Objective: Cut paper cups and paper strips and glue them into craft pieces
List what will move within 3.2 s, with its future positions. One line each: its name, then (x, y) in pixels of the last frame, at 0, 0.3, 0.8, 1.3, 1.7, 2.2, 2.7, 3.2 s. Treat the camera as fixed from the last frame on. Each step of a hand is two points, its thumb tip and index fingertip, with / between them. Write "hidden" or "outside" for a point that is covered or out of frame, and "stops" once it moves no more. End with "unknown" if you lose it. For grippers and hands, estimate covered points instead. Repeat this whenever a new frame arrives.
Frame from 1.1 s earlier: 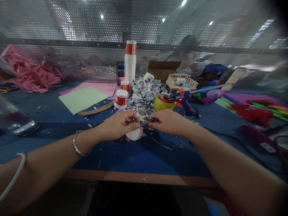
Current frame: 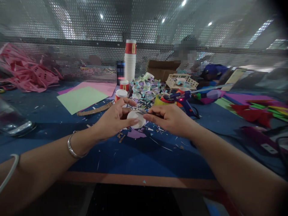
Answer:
right hand: (143, 116)/(156, 123) (143, 116)/(151, 120) (144, 116)/(148, 119) (146, 116)/(150, 119) (146, 115)/(151, 120) (146, 116)/(156, 121) (146, 116)/(153, 122) (146, 116)/(152, 122)

